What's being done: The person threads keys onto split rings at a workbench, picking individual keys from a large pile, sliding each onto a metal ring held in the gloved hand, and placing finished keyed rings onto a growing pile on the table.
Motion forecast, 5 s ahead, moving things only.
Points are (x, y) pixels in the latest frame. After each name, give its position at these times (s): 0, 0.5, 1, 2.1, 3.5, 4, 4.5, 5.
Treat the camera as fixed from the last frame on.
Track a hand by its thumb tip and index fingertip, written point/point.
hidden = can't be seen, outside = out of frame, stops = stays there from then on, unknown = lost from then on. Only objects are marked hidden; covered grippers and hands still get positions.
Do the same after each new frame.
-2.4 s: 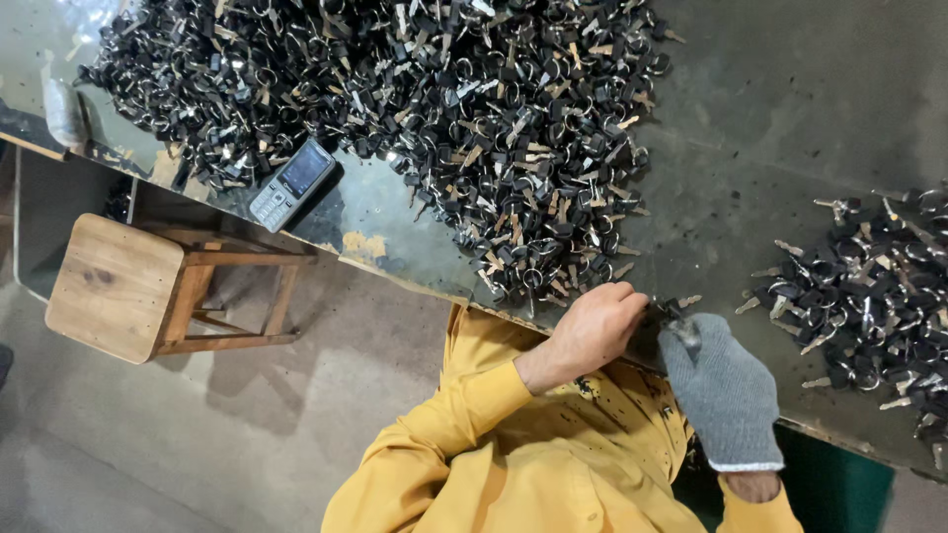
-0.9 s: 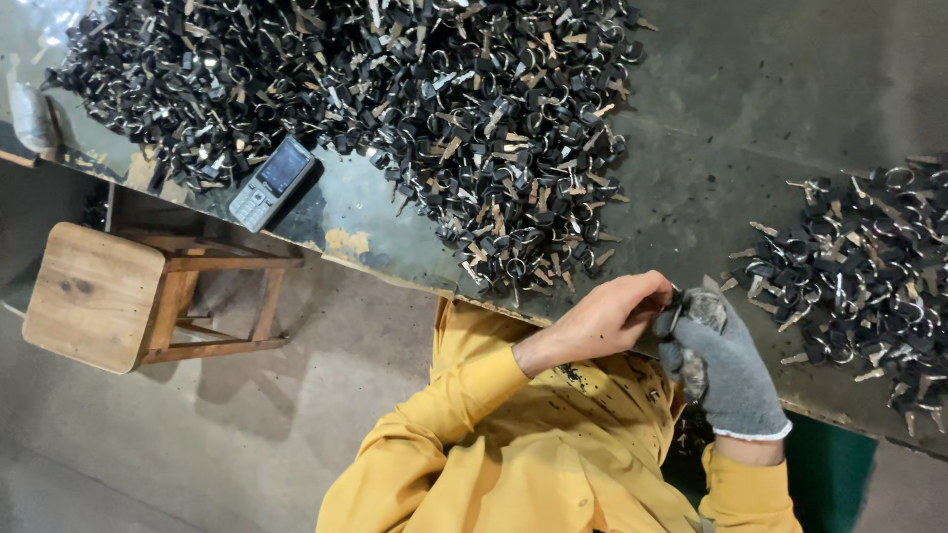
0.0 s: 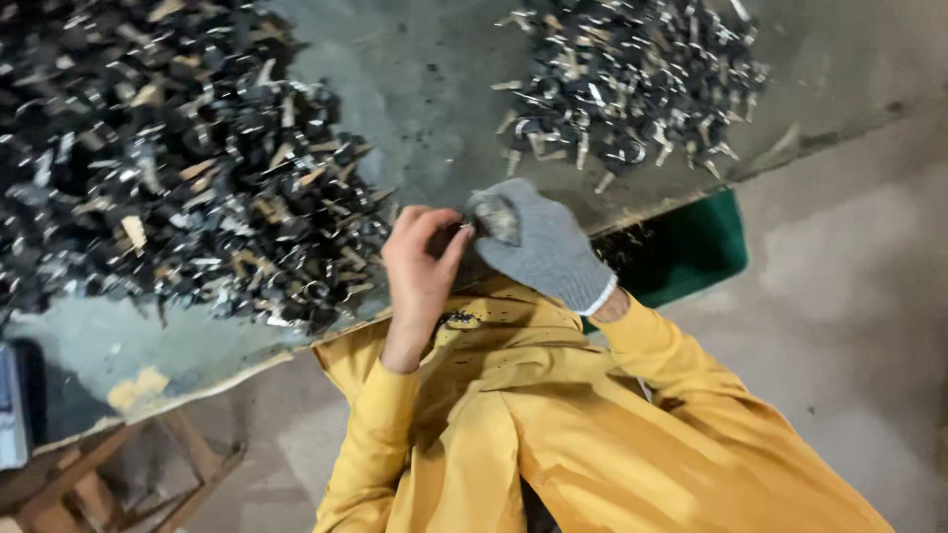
pair of black-headed keys on a ring: (468, 225) (466, 235) (451, 225) (451, 219) (521, 168) stops
small metal blade tool: (485, 208) (471, 212) (463, 234) (463, 242) (460, 230) (444, 235) (450, 232) (457, 228)
left hand: (464, 231)/(453, 220) (464, 247)/(459, 225) (436, 244)/(431, 230) (437, 243)/(437, 222) (434, 241)/(420, 228) (424, 247)/(419, 236) (419, 241)/(405, 219) (420, 240)/(412, 233)
right hand: (481, 241)/(489, 195) (471, 249)/(479, 199) (461, 244)/(478, 229) (468, 248)/(471, 223) (456, 244)/(474, 221) (445, 247)/(463, 224) (442, 243)/(459, 221) (453, 245)/(476, 221)

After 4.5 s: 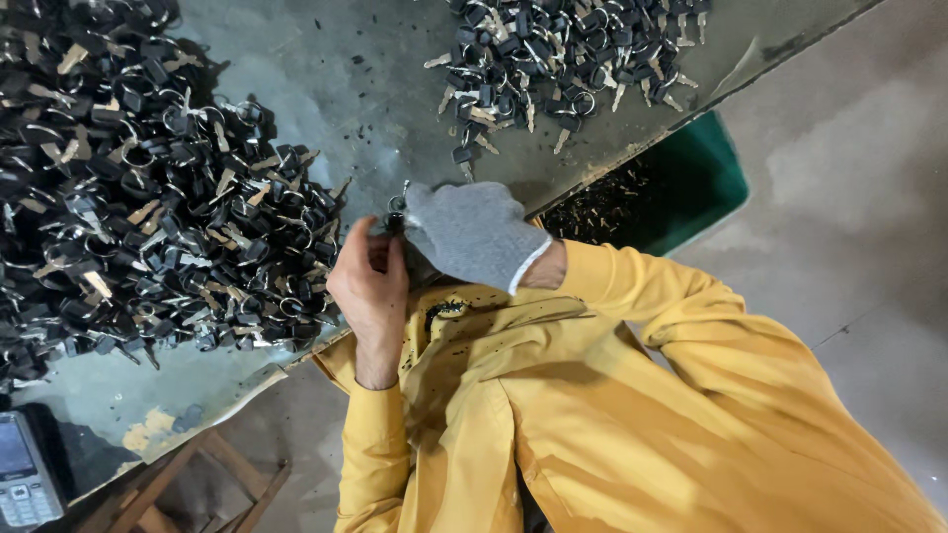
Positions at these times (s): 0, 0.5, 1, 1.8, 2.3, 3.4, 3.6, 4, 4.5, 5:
pair of black-headed keys on a ring: (396, 216) (394, 207) (406, 195) (401, 202) (398, 205) (410, 196) (415, 180) (452, 130) stops
small metal blade tool: (420, 223) (426, 219) (435, 217) hidden hidden (437, 201) (435, 190) (431, 166) (406, 204) (429, 217)
left hand: (393, 238)/(374, 220) (394, 237)/(384, 232) (406, 213)/(396, 212) (397, 233)/(388, 226) (398, 239)/(395, 222) (420, 239)/(400, 199) (341, 240)/(333, 204) (382, 218)/(365, 193) (393, 227)/(395, 225) (402, 238)/(404, 219)
right hand: (415, 236)/(427, 211) (425, 236)/(444, 208) (433, 235)/(445, 204) (425, 240)/(437, 213) (411, 230)/(425, 206) (431, 220)/(447, 191) (429, 195)/(438, 166) (444, 189)/(446, 145) (412, 246)/(415, 199) (430, 242)/(436, 207)

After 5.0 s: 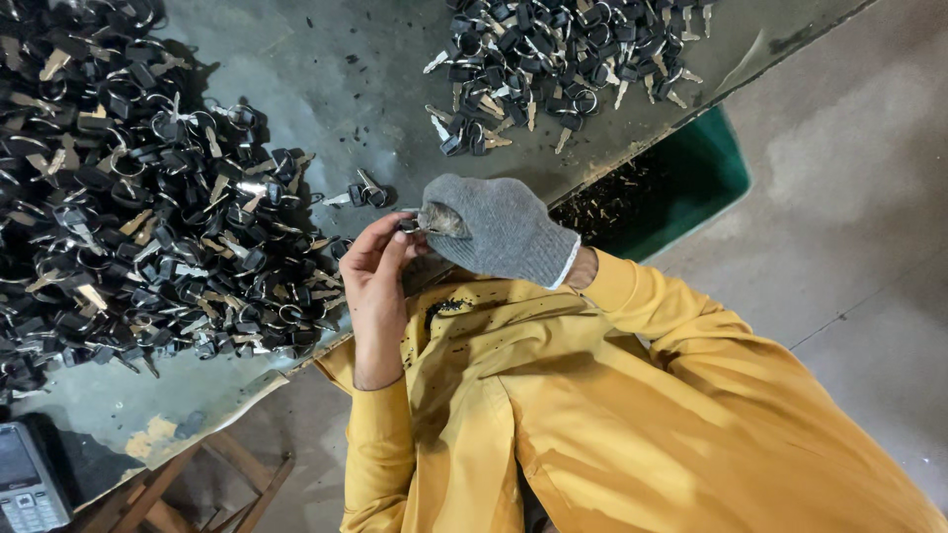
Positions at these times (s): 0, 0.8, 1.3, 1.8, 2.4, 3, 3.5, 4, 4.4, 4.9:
small metal blade tool: (428, 218) (437, 229) hidden hidden (433, 230) hidden hidden (437, 235) (434, 246) (431, 251)
left hand: (401, 238)/(403, 218) (411, 233)/(399, 225) (413, 237)/(405, 227) (409, 241)/(403, 224) (410, 244)/(402, 230) (406, 243)/(404, 230) (405, 246)/(398, 230) (404, 250)/(400, 219) (415, 254)/(404, 218) (412, 254)/(408, 216)
right hand: (430, 242)/(435, 207) (438, 246)/(457, 220) (435, 246)/(448, 221) (449, 249)/(455, 221) (435, 243)/(451, 221) (435, 235)/(447, 216) (440, 246)/(453, 229) (440, 250)/(457, 224) (428, 267)/(440, 237) (425, 268)/(427, 237)

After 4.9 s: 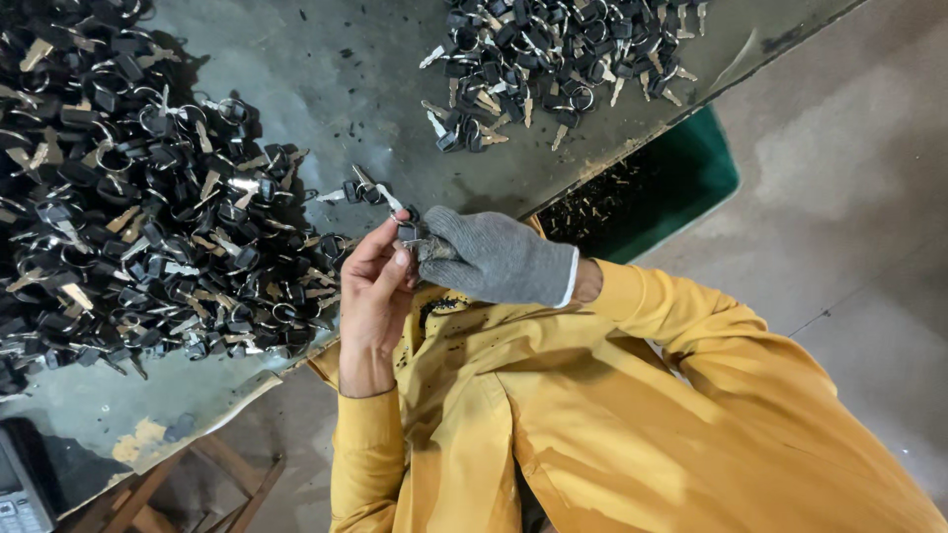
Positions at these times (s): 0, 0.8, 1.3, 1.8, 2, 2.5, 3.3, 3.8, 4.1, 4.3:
pair of black-headed keys on a ring: (406, 227) (415, 220) (403, 217) (410, 212) (411, 206) (409, 222) (436, 165) (439, 124) stops
pair of black-headed keys on a ring: (361, 191) (361, 191) (361, 191) (361, 191) (361, 191) (361, 191) (361, 191) (407, 216) (395, 207) (398, 209)
small metal blade tool: (427, 249) hidden hidden (432, 243) (448, 214) (430, 217) (443, 168) (407, 200) (420, 228) (414, 228)
left hand: (407, 251)/(402, 213) (405, 246)/(397, 226) (404, 246)/(395, 224) (403, 244)/(395, 219) (423, 228)/(376, 204) (408, 232)/(393, 215) (371, 218)/(360, 195) (401, 229)/(400, 223) (390, 235)/(377, 223) (392, 237)/(385, 223)
right hand: (420, 266)/(422, 234) (438, 246)/(454, 228) (428, 252)/(440, 227) (436, 261)/(445, 231) (452, 226)/(470, 201) (432, 227)/(449, 203) (436, 186)/(450, 165) (417, 241)/(417, 194) (424, 247)/(427, 210) (423, 245)/(427, 210)

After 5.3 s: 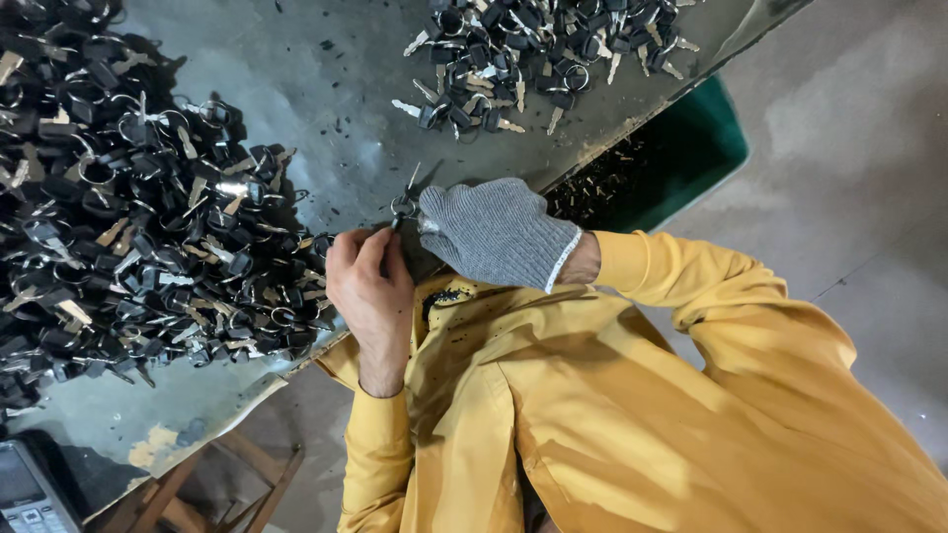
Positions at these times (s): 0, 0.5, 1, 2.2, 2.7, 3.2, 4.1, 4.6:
pair of black-headed keys on a ring: (401, 209) (393, 200) (390, 202) (396, 214) (417, 195) (396, 202) (393, 196) (394, 221)
small metal blade tool: (424, 224) (414, 221) hidden (417, 219) (427, 165) hidden hidden (409, 232)
left hand: (390, 239)/(385, 231) (393, 236)/(385, 221) (389, 232)/(384, 222) (404, 234)/(387, 200) (397, 226)/(392, 211) (394, 235)/(388, 223) (397, 231)/(383, 207) (388, 239)/(382, 208)
right hand: (430, 238)/(439, 209) (418, 236)/(429, 207) (405, 231)/(417, 202) (411, 250)/(428, 225) (440, 198)/(443, 151) (424, 235)/(416, 199) (424, 249)/(423, 218) (421, 246)/(420, 215)

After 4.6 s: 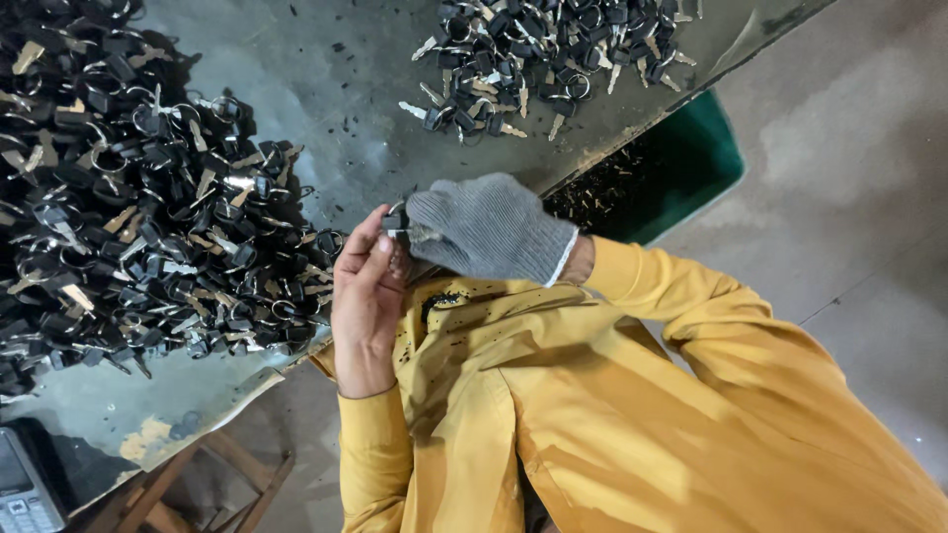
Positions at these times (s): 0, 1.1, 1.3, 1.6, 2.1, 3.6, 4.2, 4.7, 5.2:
pair of black-headed keys on a ring: (396, 222) (452, 138) stops
pair of black-headed keys on a ring: hidden (390, 217) (381, 209) (385, 211) (380, 206) (386, 205) (388, 192) (399, 204) (392, 207)
small metal blade tool: (410, 232) (406, 205) (412, 217) hidden hidden hidden (413, 213) (427, 219) hidden
left hand: (389, 240)/(384, 210) (389, 233)/(388, 216) (386, 229)/(370, 222) (389, 236)/(379, 227) (381, 234)/(375, 220) (389, 241)/(385, 227) (381, 221)/(371, 197) (405, 235)/(387, 219) (390, 233)/(383, 221)
right hand: (422, 247)/(422, 216) (418, 204)/(419, 169) (416, 238)/(415, 203) (415, 239)/(412, 208) (404, 241)/(402, 213) (403, 236)/(411, 207) (417, 227)/(425, 199) (428, 237)/(440, 210) unknown

